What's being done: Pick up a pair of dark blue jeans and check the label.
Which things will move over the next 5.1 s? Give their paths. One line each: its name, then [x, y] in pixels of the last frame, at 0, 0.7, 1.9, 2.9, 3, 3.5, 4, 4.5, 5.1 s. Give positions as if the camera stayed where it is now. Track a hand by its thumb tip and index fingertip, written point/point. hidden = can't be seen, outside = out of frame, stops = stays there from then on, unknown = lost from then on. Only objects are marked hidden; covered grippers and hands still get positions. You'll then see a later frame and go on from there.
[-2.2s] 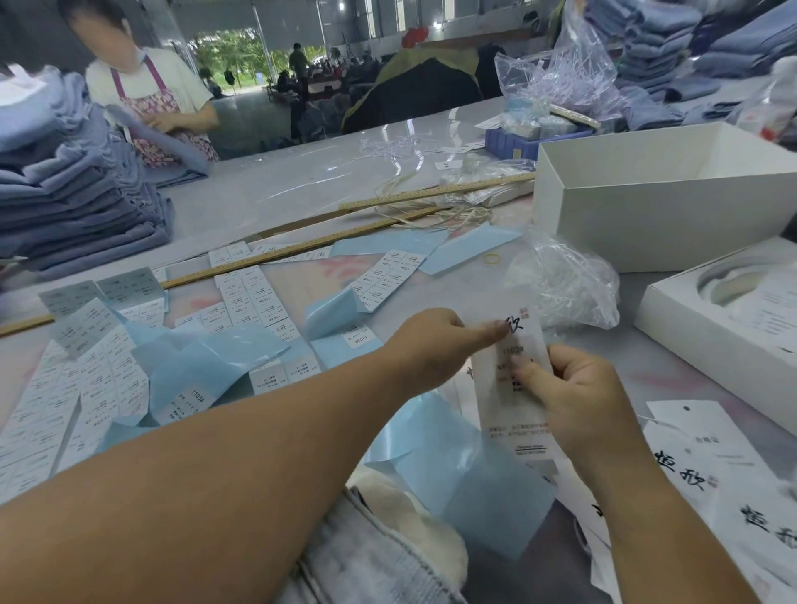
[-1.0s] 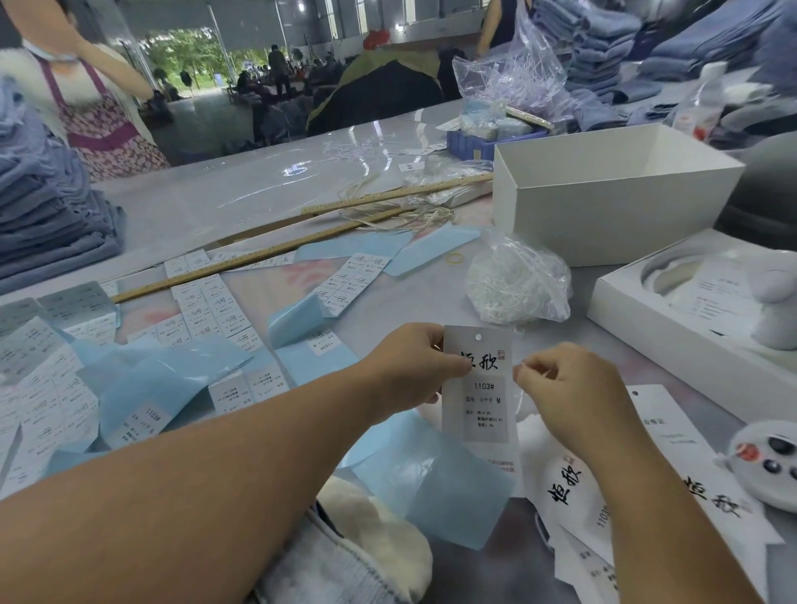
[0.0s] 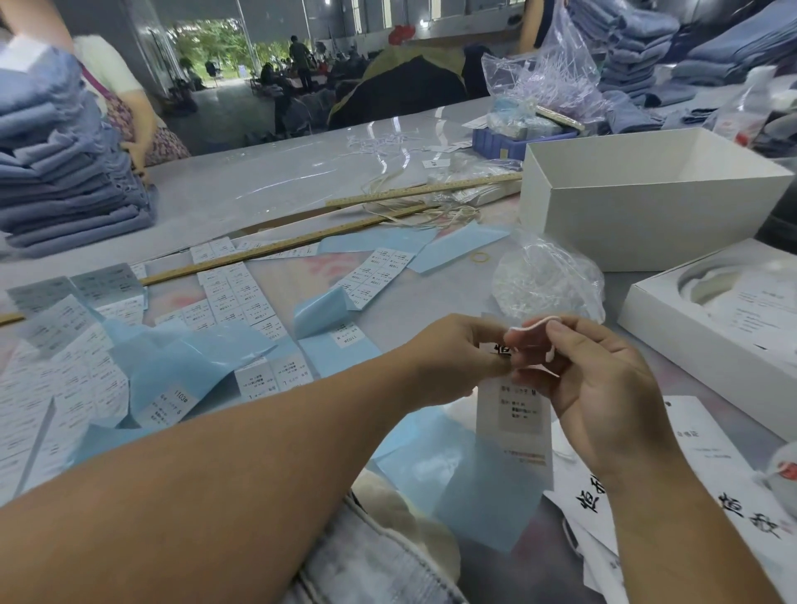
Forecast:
white paper hang tag: [514, 413] [484, 397] hidden hidden hidden hidden hidden hidden hidden
left hand: [508, 361]/[530, 354] [484, 319]/[486, 339] unknown
right hand: [546, 324]/[522, 336] [571, 345]/[579, 368] unknown

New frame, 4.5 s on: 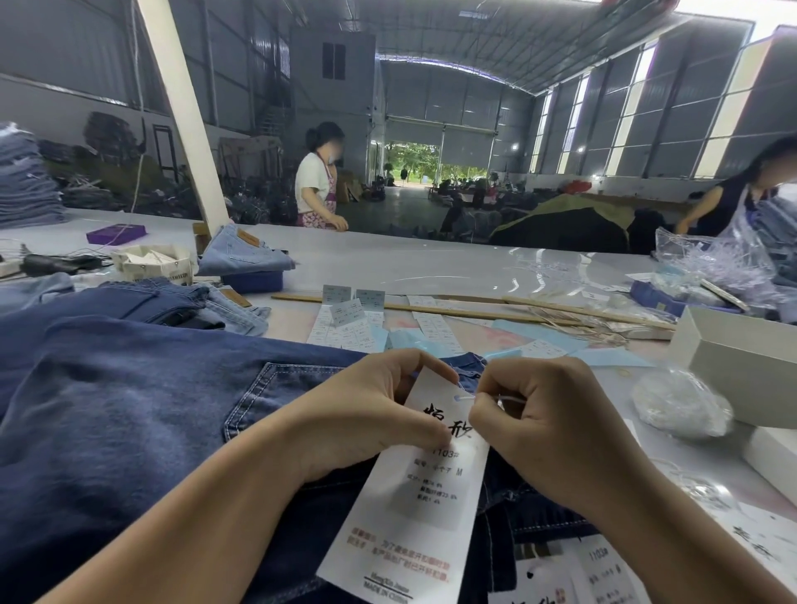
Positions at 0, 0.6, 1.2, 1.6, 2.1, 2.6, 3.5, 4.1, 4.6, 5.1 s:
white paper hang tag: [413, 492] [444, 494] [512, 486] [510, 485] [477, 476] [540, 536] [575, 603] outside [517, 493] [482, 482]
white tag string: [488, 399] [475, 399] [442, 377] [445, 386] [448, 382] [570, 402] [577, 479] [564, 511] hidden hidden
blue jeans with white stitching: [230, 448] [230, 448] [230, 448] [230, 448] [230, 448] [230, 448] [230, 448] [266, 454] [247, 450] [237, 439]
left hand: [450, 447]/[463, 389] [444, 436]/[465, 385] [412, 398]/[461, 371] [453, 392]/[461, 356] [404, 376]/[421, 352] [555, 390]/[563, 343] [578, 486]/[565, 481] [577, 471]/[574, 445] [491, 386]/[502, 378] [443, 359]/[471, 352]
right hand: [482, 403]/[494, 432] [454, 399]/[456, 420] [455, 394]/[436, 412] [444, 403]/[426, 398] [471, 383]/[500, 430] [566, 351]/[534, 355] [582, 480]/[572, 505] [552, 480]/[577, 526] [497, 375]/[493, 411] [463, 360]/[472, 400]

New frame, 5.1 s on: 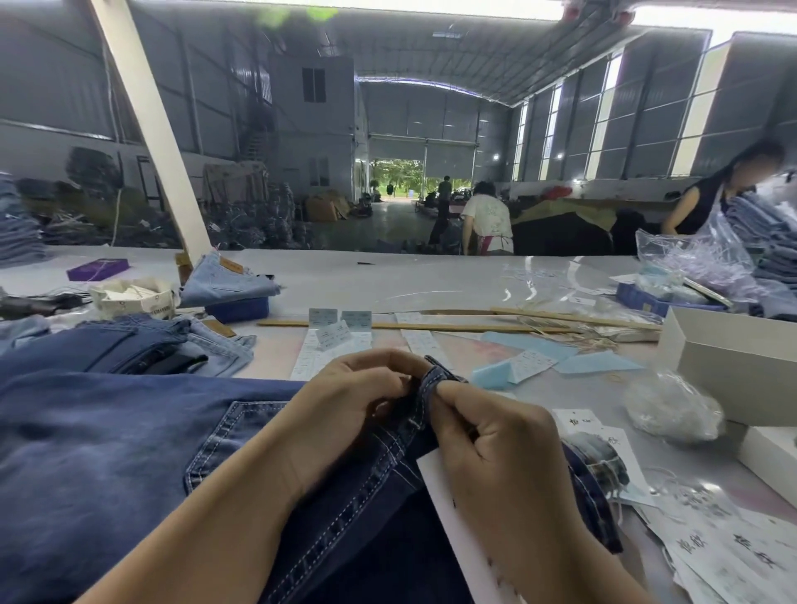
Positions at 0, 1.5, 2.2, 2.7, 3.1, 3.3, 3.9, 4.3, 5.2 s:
white paper hang tag: [458, 523] [416, 446] [366, 433] [358, 425] [362, 435] [367, 450] [385, 493] [386, 480] [438, 425]
white tag string: hidden [458, 403] [381, 417] [358, 363] [353, 365] [355, 372] [379, 376] [369, 379] [396, 373]
blue jeans with white stitching: [212, 486] [194, 486] stops
left hand: [414, 391]/[440, 383] [423, 312]/[429, 328] [360, 345]/[365, 359] [353, 350]/[360, 361] [351, 356]/[356, 365] [359, 356]/[365, 364] [394, 390]/[390, 382] [370, 362]/[367, 376] [395, 346]/[393, 370]
right hand: [432, 393]/[444, 434] [454, 406]/[428, 388] [338, 380]/[334, 358] [361, 402]/[349, 360] [337, 390]/[346, 349] [337, 377]/[358, 350] [377, 359]/[400, 346] [372, 369]/[375, 366] [396, 349]/[388, 365]

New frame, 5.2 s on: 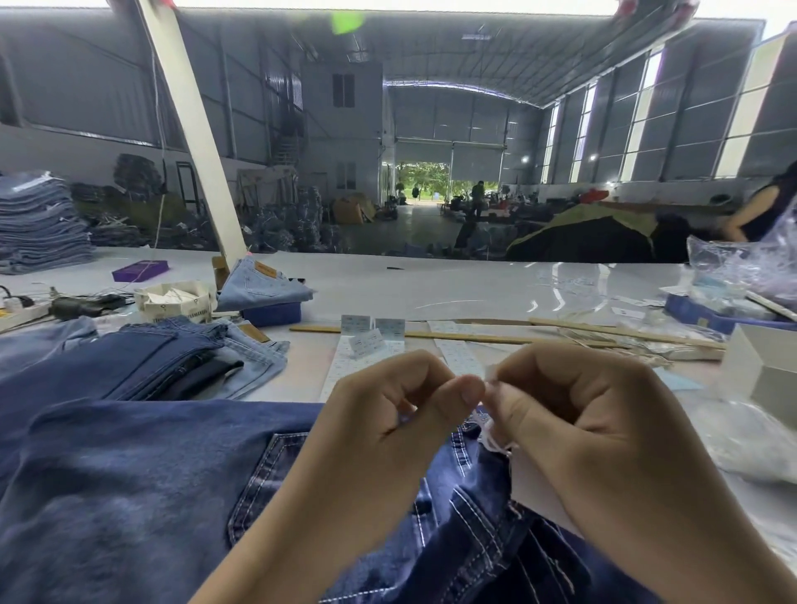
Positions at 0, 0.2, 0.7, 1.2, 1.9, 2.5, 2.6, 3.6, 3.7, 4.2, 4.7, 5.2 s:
white paper hang tag: [542, 492] [553, 514] [578, 591] [575, 599] [559, 587] [556, 594] [558, 596] [566, 594] [566, 594] [563, 590] [562, 590] [567, 586]
white tag string: [483, 421] [498, 428] [528, 458] [556, 456] [543, 473] [541, 473] [541, 475] [531, 479] [530, 479] [525, 480] [519, 466] [520, 473]
left hand: [486, 392]/[472, 412] [525, 376]/[502, 403] [531, 363]/[528, 398] [562, 419]/[589, 396] [546, 420]/[555, 426] [554, 424]/[549, 440] [546, 426]/[543, 440] [524, 453]/[549, 440] [525, 453]/[549, 440] [512, 438]/[528, 435] [512, 434]/[525, 442] [521, 434]/[524, 434]
right hand: [485, 394]/[473, 411] [509, 396]/[489, 413] [531, 430]/[525, 432] [560, 425]/[552, 437] [558, 438]/[534, 445] [543, 443]/[526, 471] [532, 442]/[522, 469] [509, 438]/[511, 471] [531, 448]/[512, 472] [513, 446]/[493, 469] [536, 413]/[499, 458] [527, 446]/[493, 459]

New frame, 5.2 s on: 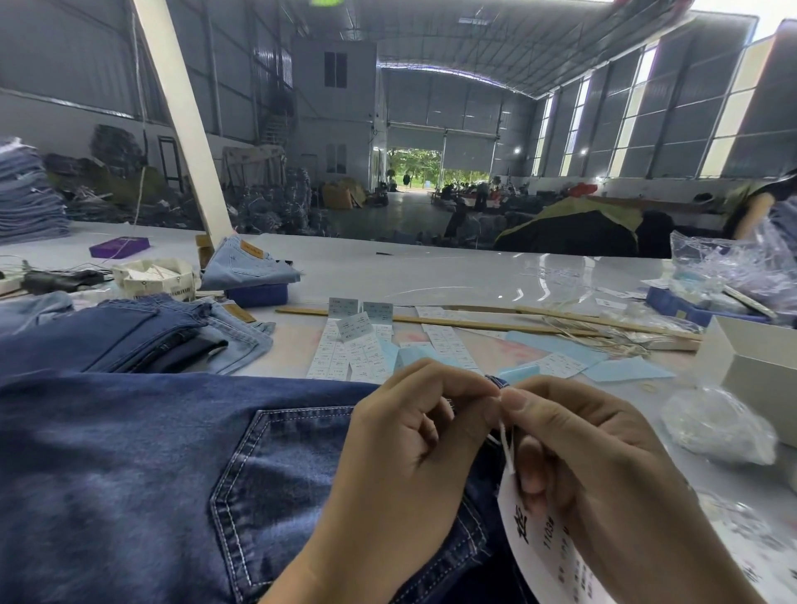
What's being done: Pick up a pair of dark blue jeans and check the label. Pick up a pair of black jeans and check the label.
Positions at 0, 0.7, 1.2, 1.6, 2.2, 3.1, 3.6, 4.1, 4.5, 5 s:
white paper hang tag: [548, 548] [554, 564] [555, 570] [563, 574] outside hidden hidden hidden hidden hidden
white tag string: [506, 442] [516, 461] [520, 463] [520, 449] [610, 592] hidden hidden hidden hidden hidden
blue jeans with white stitching: [224, 492] [224, 492] [224, 492] [224, 492] [235, 496] [206, 505] stops
bundle of dark blue and black jeans: [97, 339] [97, 339] [97, 339] [97, 339] [97, 339] [97, 339] [97, 339] outside outside outside
left hand: [508, 404]/[512, 404] [512, 428]/[534, 409] [514, 429]/[530, 415] [520, 439]/[528, 422] [604, 558]/[596, 503] [264, 378]/[228, 397] [110, 380]/[68, 392] [63, 391]/[22, 389] [58, 399]/[58, 404] [60, 379]/[50, 387]
right hand: [515, 412]/[480, 429] [501, 425]/[487, 423] [509, 425]/[492, 445] [531, 420]/[503, 443] [526, 407]/[537, 442] [339, 461]/[337, 438] [123, 351]/[139, 329] [78, 370]/[92, 365] [89, 384]/[108, 373] [88, 380]/[110, 378]

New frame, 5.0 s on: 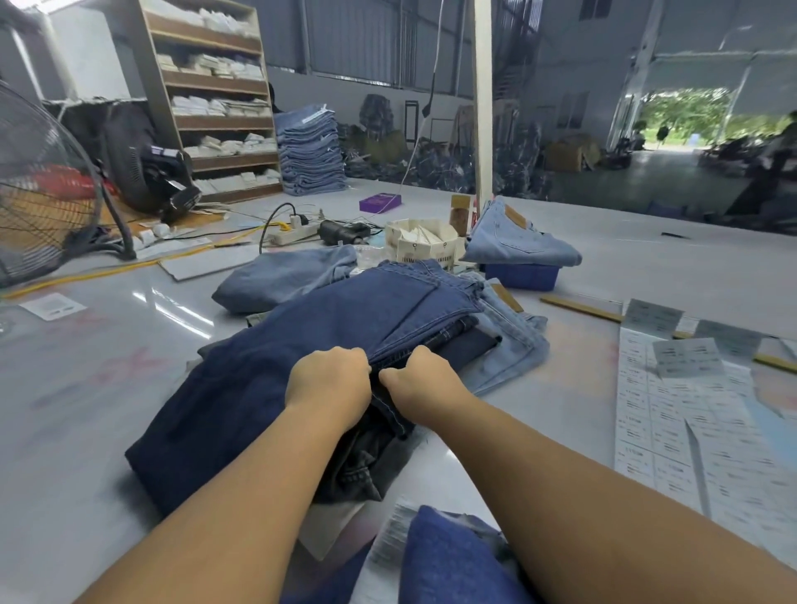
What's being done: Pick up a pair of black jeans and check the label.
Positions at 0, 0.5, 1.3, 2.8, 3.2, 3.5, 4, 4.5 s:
bundle of dark blue and black jeans: [318, 349] [327, 347] [354, 370] hidden hidden hidden hidden hidden
left hand: [361, 358]/[350, 362] [363, 375]/[349, 374] [406, 448]/[390, 450] [664, 308]/[771, 270] unknown
right hand: [387, 371]/[405, 372] [386, 380]/[403, 376] [454, 317]/[510, 344] unknown

